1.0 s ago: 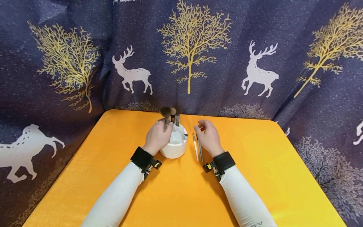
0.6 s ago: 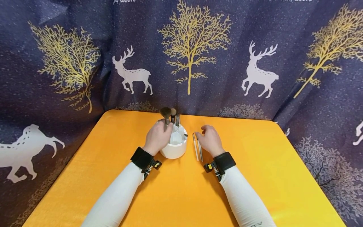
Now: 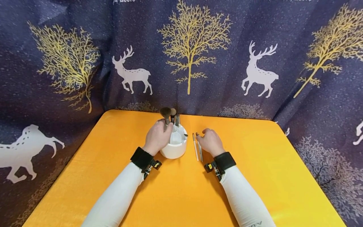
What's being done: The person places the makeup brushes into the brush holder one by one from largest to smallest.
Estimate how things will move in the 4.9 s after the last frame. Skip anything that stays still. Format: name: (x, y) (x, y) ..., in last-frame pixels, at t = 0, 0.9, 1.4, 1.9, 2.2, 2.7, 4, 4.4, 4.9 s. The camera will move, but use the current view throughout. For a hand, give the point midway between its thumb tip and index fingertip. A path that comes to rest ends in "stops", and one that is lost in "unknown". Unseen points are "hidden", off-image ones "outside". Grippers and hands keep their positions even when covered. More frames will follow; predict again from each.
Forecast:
thin silver-gray makeup brush: (201, 148) (201, 148) (201, 148) (201, 148) (200, 148) (201, 147) (200, 132) (200, 128) (199, 125)
right hand: (200, 135) (202, 146) (202, 146) (201, 146) (200, 146) (200, 146) (199, 129) (199, 125) (199, 121)

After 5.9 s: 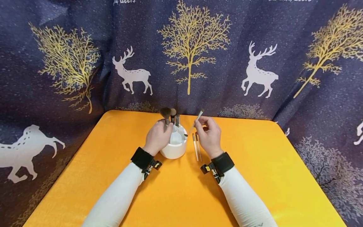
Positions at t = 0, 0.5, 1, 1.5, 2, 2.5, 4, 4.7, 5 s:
thin silver-gray makeup brush: (196, 123) (193, 124) (191, 125) (187, 131) stops
right hand: (196, 120) (193, 121) (191, 123) (189, 123) (194, 119) (195, 120) (198, 139) (198, 142) (198, 144)

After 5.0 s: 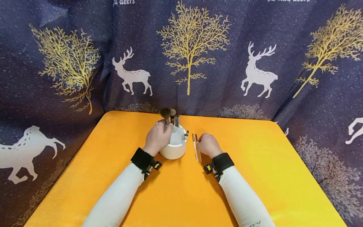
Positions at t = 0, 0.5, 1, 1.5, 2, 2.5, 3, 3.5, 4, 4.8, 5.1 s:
thin dark-tipped brown makeup brush: (199, 148) (200, 147) (201, 146) (202, 146) (203, 142) (204, 134) (203, 130) (203, 125) (201, 123) (197, 122) (196, 122)
right hand: (198, 144) (200, 147) (201, 146) (201, 146) (202, 142) (203, 130) (204, 125) (204, 121) (202, 120) (199, 119) (198, 119)

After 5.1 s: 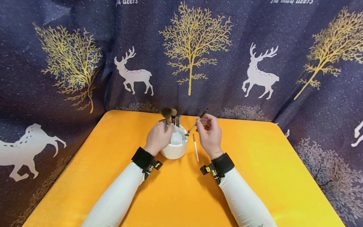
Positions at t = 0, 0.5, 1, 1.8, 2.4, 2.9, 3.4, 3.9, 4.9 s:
thin dark-tipped brown makeup brush: (197, 122) (194, 124) (190, 128) (186, 134) (186, 134) (186, 134) hidden hidden hidden
right hand: (199, 119) (196, 120) (192, 122) (196, 121) (194, 125) (194, 130) (195, 134) (195, 139) (197, 147)

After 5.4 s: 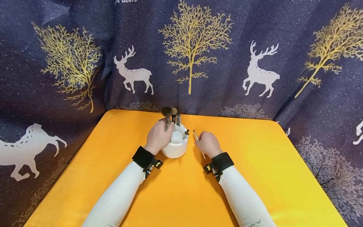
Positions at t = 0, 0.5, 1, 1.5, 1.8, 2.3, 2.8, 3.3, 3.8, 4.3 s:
thin white-handled makeup brush: (200, 144) (199, 141) (199, 139) (200, 134) (200, 131) (200, 128) (200, 125) (197, 122) (194, 122) (192, 124)
right hand: (198, 143) (198, 139) (198, 137) (199, 132) (200, 128) (200, 125) (200, 121) (199, 119) (195, 120) (193, 121)

